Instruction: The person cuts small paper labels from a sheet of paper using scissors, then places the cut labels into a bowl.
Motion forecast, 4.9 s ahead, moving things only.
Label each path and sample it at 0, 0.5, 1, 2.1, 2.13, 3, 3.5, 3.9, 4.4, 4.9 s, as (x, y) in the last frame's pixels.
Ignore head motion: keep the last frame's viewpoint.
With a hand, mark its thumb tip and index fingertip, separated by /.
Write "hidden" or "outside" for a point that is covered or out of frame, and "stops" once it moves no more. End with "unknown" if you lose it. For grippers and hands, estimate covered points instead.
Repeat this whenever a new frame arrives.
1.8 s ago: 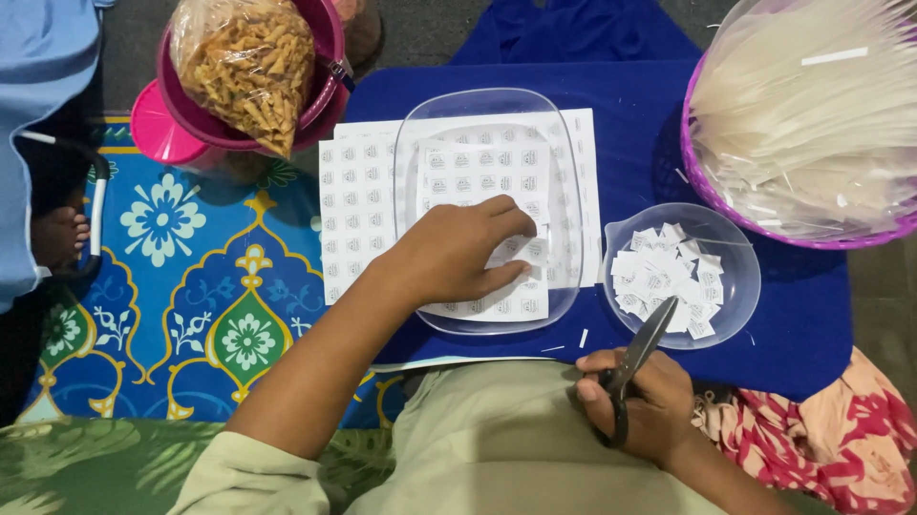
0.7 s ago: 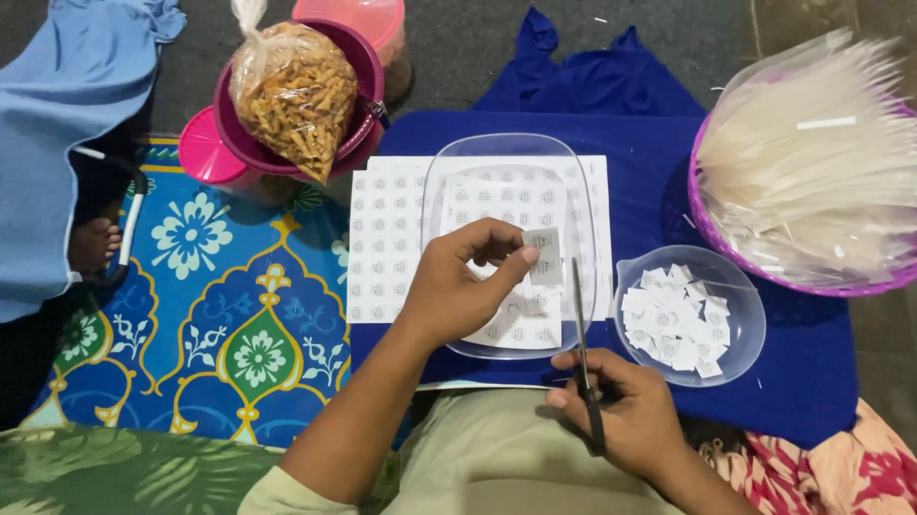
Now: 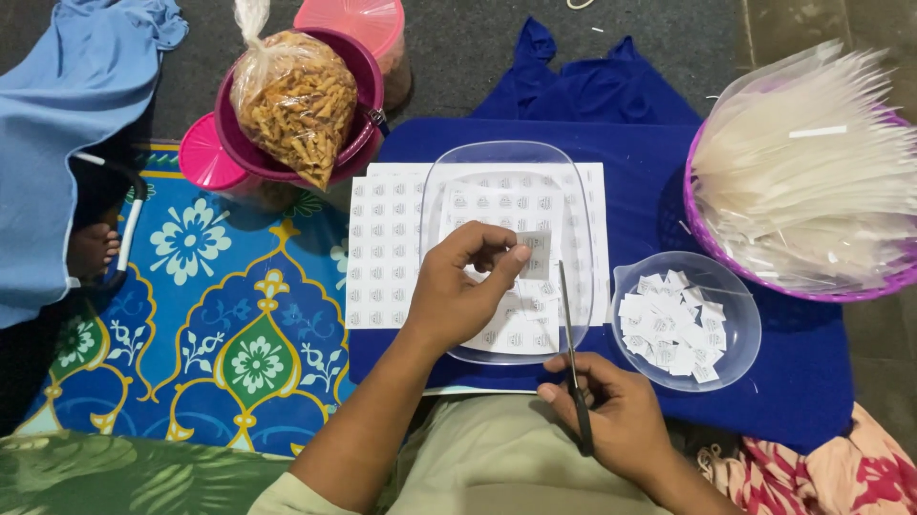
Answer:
small printed label strip: (533, 256) (531, 255) (527, 248) (533, 258) (533, 258) (535, 268) (534, 270) (548, 284) (548, 287) (528, 283)
left hand: (523, 258)/(517, 251) (520, 258)/(517, 240) (522, 270)/(529, 245) (527, 279)/(498, 222) (528, 280)/(498, 221) (531, 285)/(512, 236) (532, 287)/(507, 239) (541, 298)/(518, 250) (542, 301)/(518, 252) (524, 302)/(502, 259)
right hand: (545, 396)/(547, 372) (546, 396)/(545, 373) (545, 400)/(546, 372) (544, 420)/(543, 379) (545, 420)/(544, 379) (546, 418)/(548, 385) (543, 415)/(549, 385) (547, 411)/(549, 376) (546, 403)/(549, 377) (536, 400)/(544, 385)

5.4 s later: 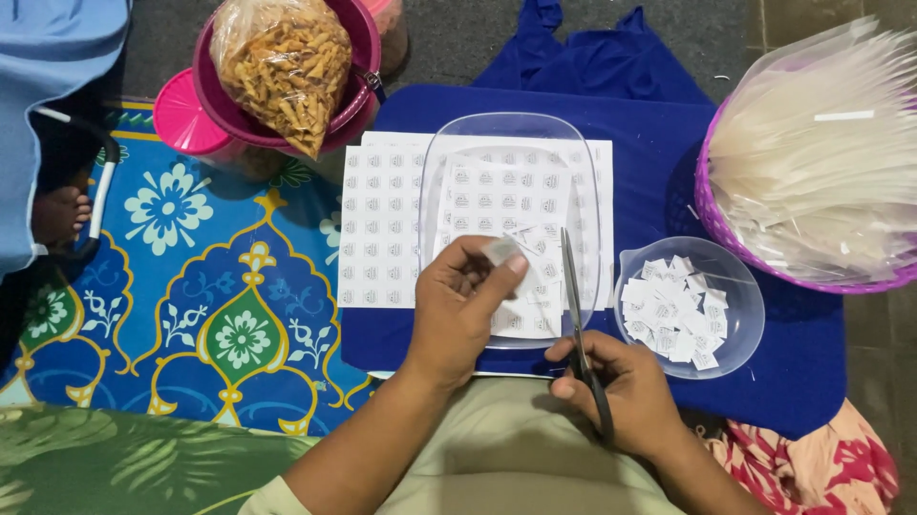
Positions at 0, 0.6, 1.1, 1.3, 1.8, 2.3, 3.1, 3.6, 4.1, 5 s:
black-handled scissors: (579, 340) (576, 349) (580, 345) (580, 346) (572, 347) (565, 354) (569, 352) (570, 349) (597, 331) (708, 273)
small printed label strip: (504, 255) (524, 260) (539, 266) (541, 268) (529, 273) (515, 283) (500, 288) (503, 285) (560, 350) (581, 315)
left hand: (520, 273)/(514, 260) (529, 266)/(522, 255) (550, 276)/(543, 276) (551, 279)/(545, 280) (526, 283)/(516, 275) (476, 281)/(459, 264) (500, 285)/(494, 272) (500, 294)/(505, 268) (535, 345)/(543, 338) (570, 318)/(566, 290)
right hand: (552, 386)/(553, 364) (545, 413)/(544, 367) (546, 404)/(549, 370) (547, 404)/(550, 369) (541, 405)/(543, 374) (539, 411)/(539, 384) (548, 408)/(547, 384) (549, 403)/(550, 380) (564, 371)/(567, 345) (604, 312)/(629, 279)

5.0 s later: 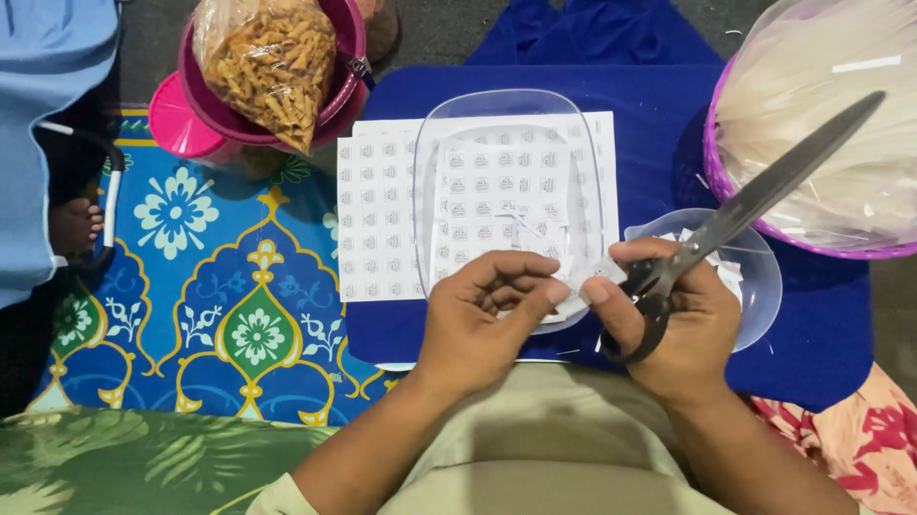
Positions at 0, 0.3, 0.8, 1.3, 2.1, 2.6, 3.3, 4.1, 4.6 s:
black-handled scissors: (702, 246) (679, 239) (580, 340) (574, 333) (573, 328) (566, 332) (561, 329) (578, 320) (569, 344)
small printed label strip: (570, 296) (570, 276) (530, 236) (529, 242) (536, 259) (523, 270) (517, 268) (495, 243) (505, 259)
left hand: (558, 300)/(553, 271) (560, 305)/(556, 294) (526, 269)/(520, 268) (526, 274)/(523, 277) (536, 291)/(526, 291) (509, 266)/(506, 249) (503, 260)/(499, 261) (483, 264)/(479, 262) (498, 283)/(482, 290)
right hand: (595, 291)/(620, 255) (589, 304)/(612, 258) (555, 414)/(551, 352) (547, 402)/(550, 355) (547, 399)/(549, 351) (541, 399)/(546, 357) (544, 399)/(542, 358) (552, 386)/(548, 345) (543, 416)/(542, 366)

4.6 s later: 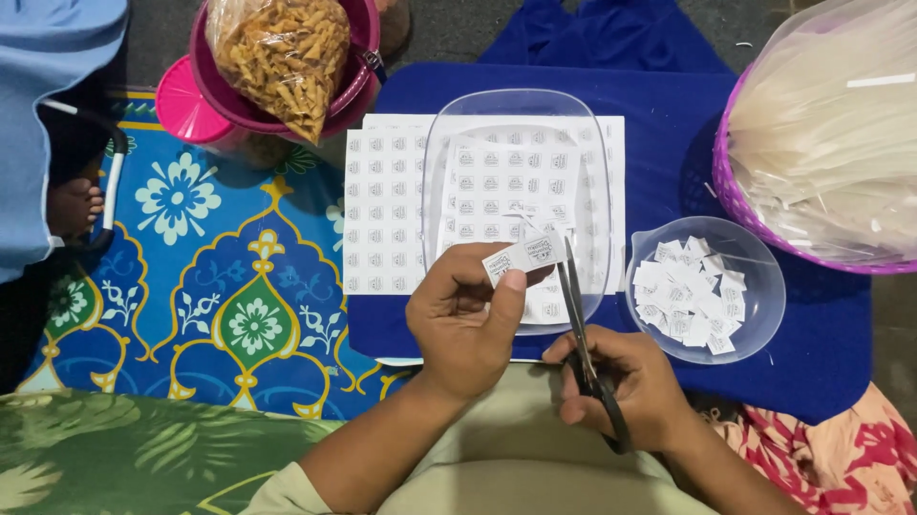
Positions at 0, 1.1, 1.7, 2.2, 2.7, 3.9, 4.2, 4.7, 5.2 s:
black-handled scissors: (582, 345) (578, 341) (595, 343) (642, 369) (659, 370) (666, 368) (621, 352) (593, 348) (591, 345)
small printed label strip: (523, 257) (523, 268) (529, 256) (621, 265) (657, 273) (677, 260) (610, 250) (561, 249) (555, 252)
left hand: (516, 281)/(499, 288) (520, 290)/(502, 296) (525, 281)/(516, 282) (613, 287)/(601, 285) (658, 294)/(644, 296) (669, 275)/(661, 279) (607, 268)/(603, 270) (560, 269)/(555, 270) (551, 268)/(548, 270)
right hand: (554, 417)/(552, 366) (555, 411)/(554, 372) (571, 414)/(566, 373) (611, 427)/(612, 397) (629, 417)/(629, 400) (634, 406)/(629, 387) (590, 399)/(590, 380) (564, 395)/(567, 379) (561, 389)/(564, 374)

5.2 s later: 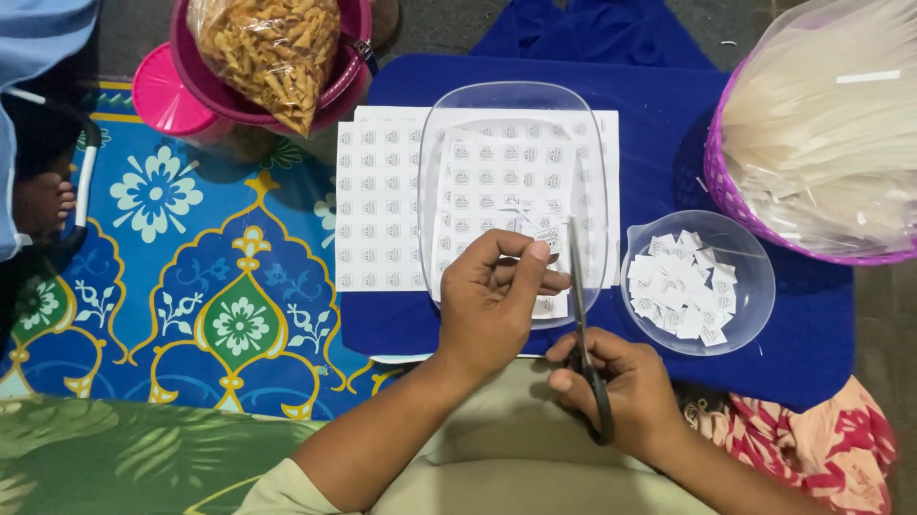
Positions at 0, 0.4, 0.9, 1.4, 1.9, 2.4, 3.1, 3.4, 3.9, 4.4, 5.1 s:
black-handled scissors: (582, 335) (675, 372) (672, 364) (661, 359) (652, 356) (647, 346) (627, 298) (629, 284) (646, 279) (575, 353) (575, 352)
small printed label strip: hidden hidden hidden hidden hidden (551, 235) (559, 285) (578, 311) (588, 297) (521, 243) (521, 262)
left hand: (544, 257)/(542, 259) (642, 292)/(639, 270) (533, 283)/(516, 228) (520, 262)/(518, 213) (528, 260)/(554, 234) (537, 245)/(549, 230) (537, 322)/(545, 314) (551, 349)/(553, 346) (573, 310)/(577, 295) (512, 253)/(495, 221) (520, 266)/(492, 228)
right hand: (553, 379)/(555, 364) (611, 395)/(618, 371) (617, 382)/(619, 364) (610, 378)/(612, 359) (606, 375)/(605, 356) (600, 372)/(602, 355) (596, 340)/(580, 320) (597, 325)/(587, 321) (597, 317)/(584, 302) (547, 413)/(548, 374) (543, 411)/(549, 376)

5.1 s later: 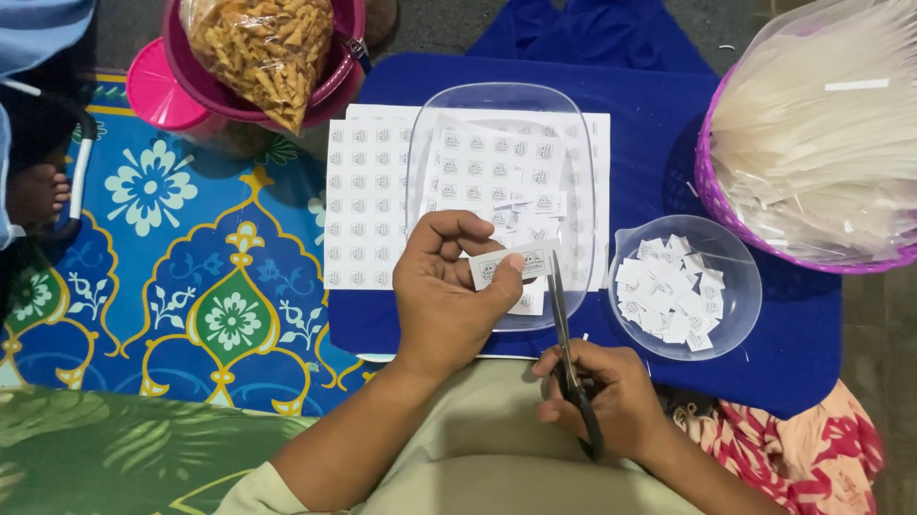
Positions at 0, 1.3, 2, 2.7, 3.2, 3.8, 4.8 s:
left hand: (512, 268)/(484, 229) (510, 271)/(486, 247) (514, 275)/(488, 250) (511, 278)/(482, 251) (507, 283)/(477, 243) (514, 283)/(482, 249) (509, 259)/(500, 242)

